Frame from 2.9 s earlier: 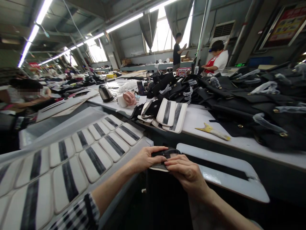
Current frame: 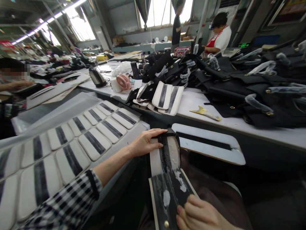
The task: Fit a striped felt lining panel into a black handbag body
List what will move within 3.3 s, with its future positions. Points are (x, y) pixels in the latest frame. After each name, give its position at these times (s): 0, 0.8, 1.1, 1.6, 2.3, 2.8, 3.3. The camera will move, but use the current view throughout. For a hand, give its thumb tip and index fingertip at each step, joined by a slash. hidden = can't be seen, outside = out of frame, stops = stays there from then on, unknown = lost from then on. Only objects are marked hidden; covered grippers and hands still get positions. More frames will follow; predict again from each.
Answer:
black handbag body: (168, 179) (159, 157) (158, 156) (158, 155) (159, 154) (158, 154) (156, 157)
left hand: (161, 145)/(167, 130) (153, 141)/(149, 128) (145, 138)/(142, 132) unknown
right hand: (183, 215)/(175, 217) (174, 138)/(174, 142) (171, 137)/(174, 142) (170, 136)/(174, 142) (169, 131)/(173, 134) (167, 131)/(171, 136) (166, 132)/(169, 136)

